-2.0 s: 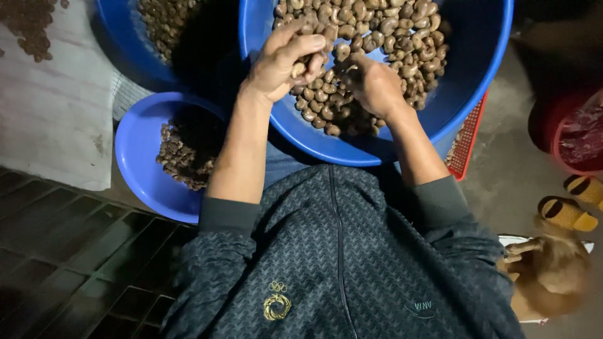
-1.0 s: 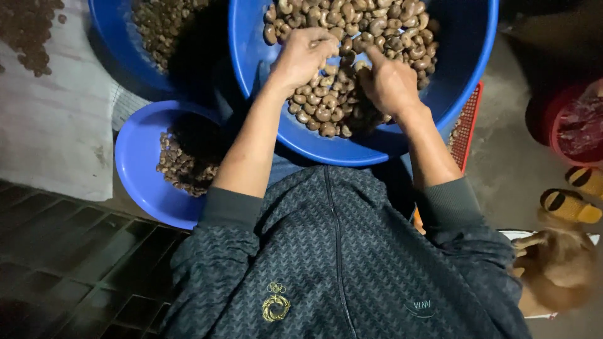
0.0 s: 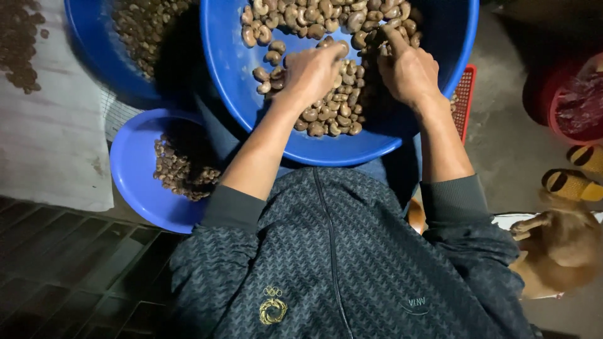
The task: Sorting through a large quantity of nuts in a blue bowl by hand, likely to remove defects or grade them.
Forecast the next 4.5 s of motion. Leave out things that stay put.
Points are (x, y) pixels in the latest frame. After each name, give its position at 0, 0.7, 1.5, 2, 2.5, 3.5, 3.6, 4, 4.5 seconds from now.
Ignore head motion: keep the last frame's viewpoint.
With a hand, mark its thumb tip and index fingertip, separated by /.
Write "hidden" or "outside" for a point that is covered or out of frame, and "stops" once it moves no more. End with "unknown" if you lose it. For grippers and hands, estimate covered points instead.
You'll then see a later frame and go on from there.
handful of brown cashew nuts: hidden hidden (471, 50) (445, 61) (430, 56) (403, 47) (425, 40) (426, 64) (409, 72)
left hand: (336, 62)/(341, 58) (329, 72)/(333, 66) (336, 80)/(341, 85) (344, 96)/(338, 98) (331, 86)/(335, 81) (334, 67)/(334, 65) (340, 65)/(342, 62) (356, 48)/(355, 53) (359, 53)/(355, 52)
right hand: (387, 62)/(388, 28) (357, 69)/(367, 45) (500, 30)/(484, 24) (463, 28)/(447, 21) (377, 75)/(374, 43) (405, 19)/(399, 30) (450, 14)/(431, 21) (453, 37)/(434, 39) (436, 44)/(416, 49)

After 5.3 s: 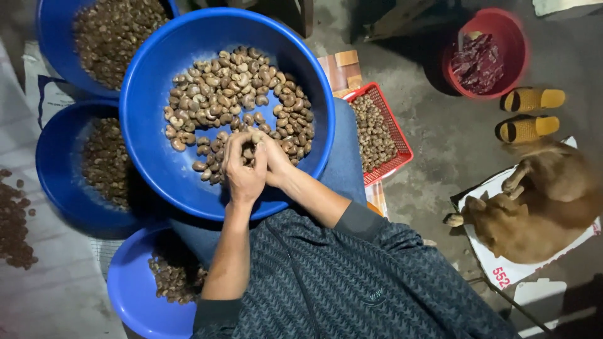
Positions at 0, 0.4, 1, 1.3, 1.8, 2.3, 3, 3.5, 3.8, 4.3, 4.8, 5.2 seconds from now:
handful of brown cashew nuts: (251, 151) (248, 153) (304, 125) (385, 114) hidden hidden hidden hidden hidden hidden hidden hidden
handful of brown cashew nuts: hidden hidden hidden hidden hidden hidden hidden hidden hidden hidden (184, 139) (161, 153)
left hand: (261, 140)/(258, 137) (248, 149)/(242, 141) (229, 158)/(225, 146) (232, 164)/(231, 154) (243, 169)/(242, 160) (247, 171)/(244, 158) (152, 138)/(146, 125) (184, 150)/(170, 128) (194, 153)/(181, 125) (210, 137)/(212, 131) (177, 128)/(183, 124) (145, 134)/(158, 133)
right hand: (253, 127)/(249, 139) (243, 125)/(252, 142) (307, 98)/(290, 111) (397, 97)/(384, 96) (397, 130)/(392, 129) (384, 107)/(381, 97) (245, 172)/(224, 160) (232, 167)/(219, 138) (265, 165)/(244, 145) (273, 180)/(263, 156) (245, 143)/(230, 131) (226, 120)/(213, 113)

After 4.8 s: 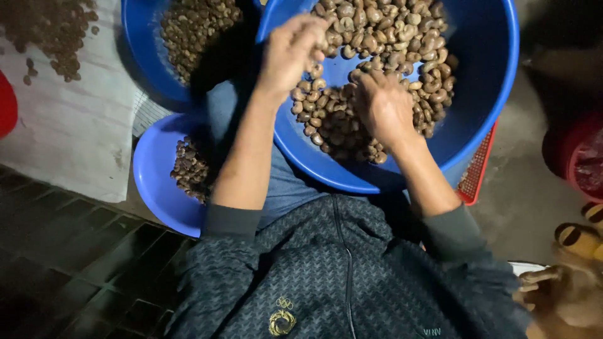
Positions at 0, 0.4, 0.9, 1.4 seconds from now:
handful of brown cashew nuts: (314, 55) (298, 55) (288, 52) (276, 49)
left hand: (318, 40)/(325, 39) (300, 25)/(310, 32) (308, 32)/(309, 34) (270, 19)/(288, 19)
right hand: (361, 99)/(358, 77) (353, 63)/(348, 48) (381, 58)/(371, 47) (343, 43)/(349, 18)

